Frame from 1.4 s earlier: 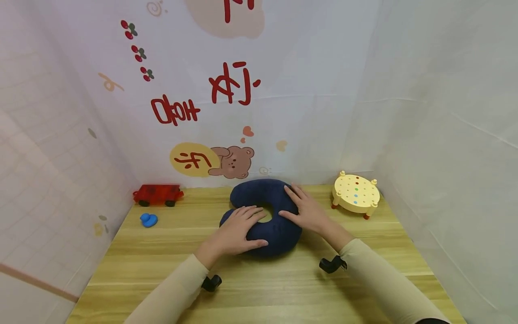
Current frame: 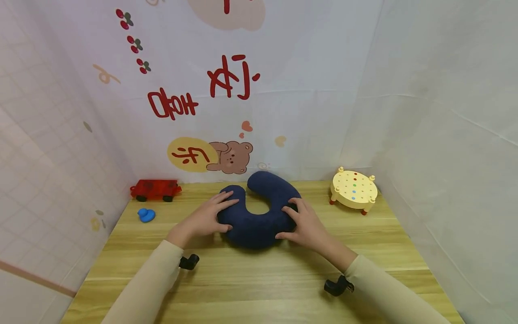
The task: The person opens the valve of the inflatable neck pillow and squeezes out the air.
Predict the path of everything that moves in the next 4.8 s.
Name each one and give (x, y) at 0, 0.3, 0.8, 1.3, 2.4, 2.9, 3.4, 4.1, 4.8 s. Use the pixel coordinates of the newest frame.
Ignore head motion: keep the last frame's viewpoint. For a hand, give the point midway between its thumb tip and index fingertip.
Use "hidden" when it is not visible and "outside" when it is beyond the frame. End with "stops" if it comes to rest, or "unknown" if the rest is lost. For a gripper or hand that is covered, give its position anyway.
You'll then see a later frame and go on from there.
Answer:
left hand: (234, 215) (233, 212) (257, 226) (263, 229) (264, 226) (265, 223) stops
right hand: (279, 225) (279, 229) (283, 220) (285, 223) (301, 226) (304, 230) (296, 237) (289, 241) (282, 244)

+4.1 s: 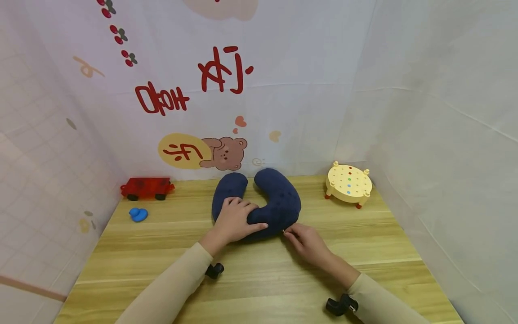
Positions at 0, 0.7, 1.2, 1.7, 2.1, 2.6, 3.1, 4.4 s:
left hand: (262, 218) (263, 217) (262, 217) (262, 217) (262, 217) (245, 219) (241, 216) (248, 218)
right hand: (285, 237) (278, 241) (280, 237) (276, 240) (264, 244) (263, 243) (259, 243) (252, 247)

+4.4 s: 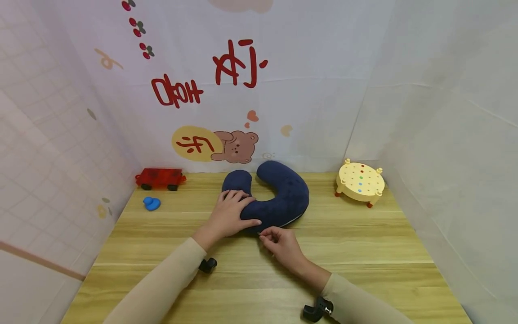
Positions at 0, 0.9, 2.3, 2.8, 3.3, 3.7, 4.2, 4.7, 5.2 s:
left hand: (257, 212) (258, 213) (258, 212) (258, 212) (259, 212) (260, 212) (275, 218) (276, 213) (275, 209)
right hand: (260, 240) (248, 241) (257, 238) (287, 223) (285, 215) (284, 213) (284, 213) (284, 211) (284, 208)

